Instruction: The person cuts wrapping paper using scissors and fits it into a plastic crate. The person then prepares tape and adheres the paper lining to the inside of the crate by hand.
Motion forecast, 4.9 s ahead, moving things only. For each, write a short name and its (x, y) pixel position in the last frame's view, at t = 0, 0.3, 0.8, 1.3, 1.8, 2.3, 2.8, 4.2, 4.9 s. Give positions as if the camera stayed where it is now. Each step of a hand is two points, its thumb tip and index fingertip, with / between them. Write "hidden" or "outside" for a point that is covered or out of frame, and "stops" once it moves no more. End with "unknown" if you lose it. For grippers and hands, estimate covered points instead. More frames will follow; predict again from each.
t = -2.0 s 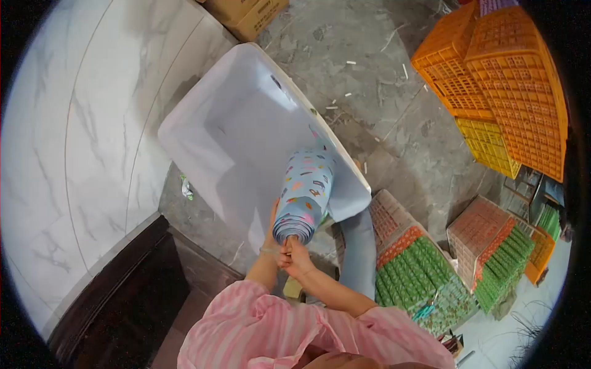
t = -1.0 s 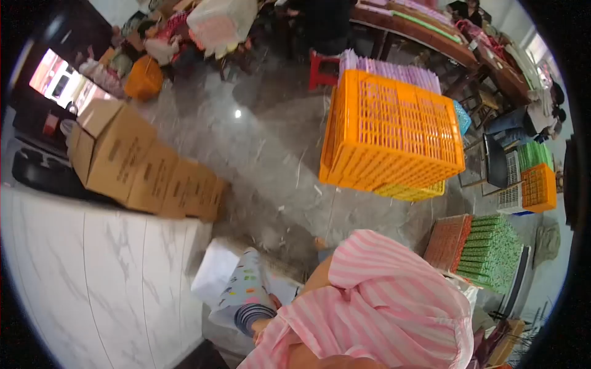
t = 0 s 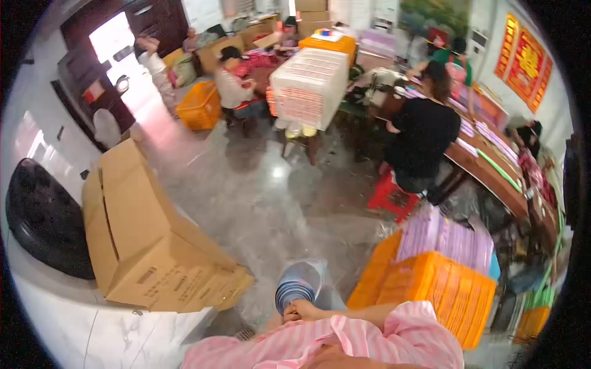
blue patterned wrapping paper roll: (299, 286) (257, 200) (203, 135) (171, 112) (137, 120) (115, 153) (120, 183) (134, 157) hidden
right hand: (286, 305)/(292, 309) (257, 221)/(263, 220) (211, 148)/(213, 142) (176, 120)/(178, 115) (146, 125)/(146, 121) (127, 155)/(125, 152) (127, 185)/(127, 182) (155, 159)/(154, 157) (246, 183)/(247, 186)

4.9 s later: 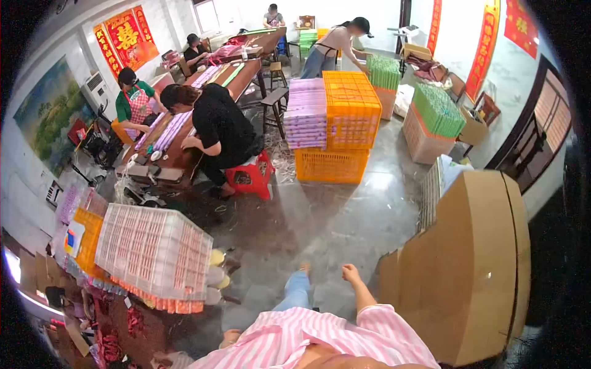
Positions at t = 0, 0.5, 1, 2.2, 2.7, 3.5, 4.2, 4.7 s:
teal-handled scissors: hidden hidden hidden (446, 103) (445, 104) (404, 64) (371, 54) (370, 50)
left hand: (242, 330)/(241, 328) (305, 180)/(304, 178) (364, 140)/(363, 140) (424, 89)/(422, 89) (415, 78)/(414, 79) (402, 65)/(400, 66) (367, 52)/(368, 54) (365, 49)/(367, 51)
right hand: (343, 267)/(343, 267) (388, 242)/(385, 244) (408, 182)/(407, 184) (448, 106)/(448, 105) (446, 106)/(444, 105) (406, 66)/(404, 65) (383, 74)/(379, 72) (387, 75)/(382, 75)

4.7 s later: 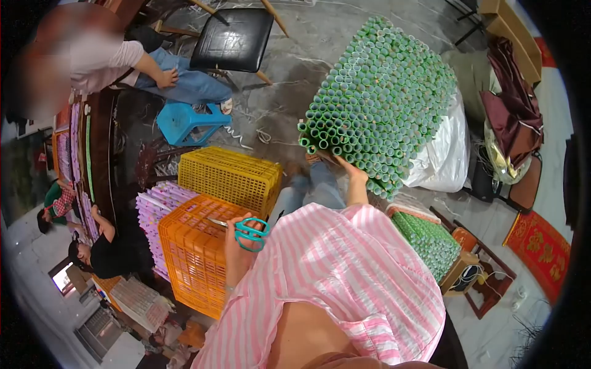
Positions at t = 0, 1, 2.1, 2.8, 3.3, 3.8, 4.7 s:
teal-handled scissors: (247, 232) (218, 222) (238, 213) (245, 206) (219, 163) (161, 119) (128, 78)
left hand: (226, 222)/(240, 219) (198, 215)/(209, 210) (218, 202)/(232, 200) (220, 195)/(234, 190) (195, 153)/(205, 150) (137, 112)/(145, 108) (115, 83)/(119, 83)
right hand: (363, 162)/(353, 149) (331, 134)/(323, 123) (336, 139)/(324, 125) (327, 162)/(334, 154) (246, 143)/(247, 141) (159, 118)/(161, 118) (123, 69)/(125, 73)

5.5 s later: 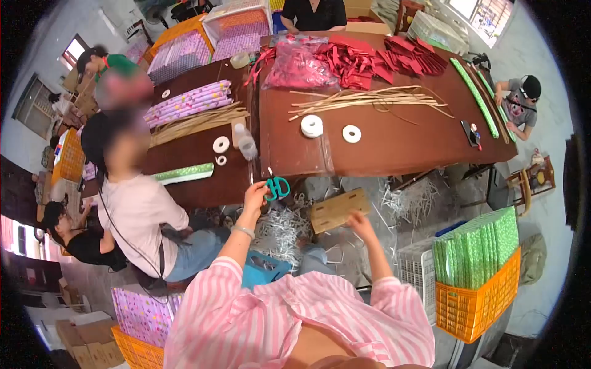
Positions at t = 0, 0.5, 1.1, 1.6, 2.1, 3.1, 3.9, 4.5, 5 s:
teal-handled scissors: (275, 187) (280, 150) (280, 150) (280, 150) (280, 150) (280, 150) (280, 150) (280, 150) hidden
thin white tape roll: (352, 134) (350, 131) (290, 172) (243, 223) (246, 264) (242, 272) (357, 133) hidden hidden
strip of white tape: hidden hidden hidden hidden (194, 283) (215, 284) (205, 268) (218, 328) outside
left hand: (266, 186)/(268, 182) (282, 181)/(272, 177) (268, 193)/(251, 176) (228, 244)/(214, 238) (175, 293)/(169, 289) (215, 289)/(212, 287) (200, 268)/(199, 263) (229, 329)/(213, 327) outside
right hand: (347, 218)/(348, 212) (349, 138)/(350, 126) (306, 167)/(288, 160) (256, 214)/(238, 219) (226, 260)/(220, 268) (227, 283)/(218, 281) (352, 141)/(351, 124) (225, 276)/(217, 274) outside

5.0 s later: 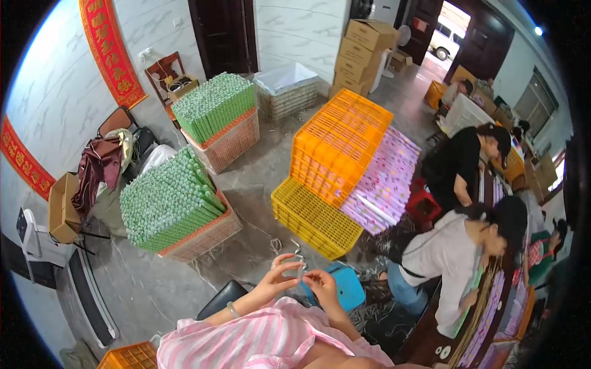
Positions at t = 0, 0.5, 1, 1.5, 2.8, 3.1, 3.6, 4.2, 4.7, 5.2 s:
strip of white tape: (301, 272) (237, 201) (225, 119) (233, 78) (287, 36) (286, 32) (293, 30) (293, 29) (292, 37) (302, 45)
short strip of white tape: hidden hidden hidden hidden hidden hidden hidden hidden (289, 46) (276, 58)
left hand: (298, 284)/(302, 267) (233, 205)/(233, 190) (222, 120)/(222, 113) (230, 78)/(230, 74) (273, 33)/(272, 30) (283, 32)/(284, 30) (287, 31)/(284, 30) (292, 30)/(292, 28) (290, 45)/(289, 46) (276, 56)/(273, 59)
right hand: (303, 280)/(305, 276) (244, 210)/(245, 207) (230, 127)/(231, 126) (237, 80)/(239, 80) (292, 36)/(292, 35) (289, 34)/(289, 33) (294, 31)/(295, 30) (295, 28)/(295, 28) (294, 37)/(295, 36) (302, 46)/(301, 46)

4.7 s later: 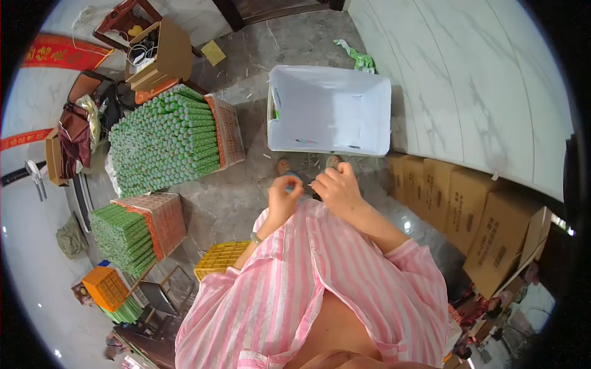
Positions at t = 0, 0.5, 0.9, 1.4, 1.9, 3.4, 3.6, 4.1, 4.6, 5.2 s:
strip of white tape: (311, 185) (389, 130) (335, 113) (304, 106) hidden hidden (326, 96) (322, 95) (320, 94) hidden
short strip of white tape: (292, 187) (249, 173) (263, 166) (253, 151) (275, 147) (295, 139) (295, 140) stops
left hand: (295, 186)/(294, 181) (249, 175)/(244, 171) (261, 165)/(254, 168) (261, 153)/(249, 154) (283, 147)/(267, 148) (300, 143)/(298, 132) (301, 144)/(299, 133) stops
right hand: (324, 186)/(325, 188) (387, 132)/(386, 129) (338, 120)/(338, 114) (304, 106)/(303, 106) (286, 106)/(285, 105) (318, 97)/(317, 94) (325, 95)/(323, 93) (325, 93)/(324, 92) (322, 93)/(319, 91) (319, 97)/(318, 95)

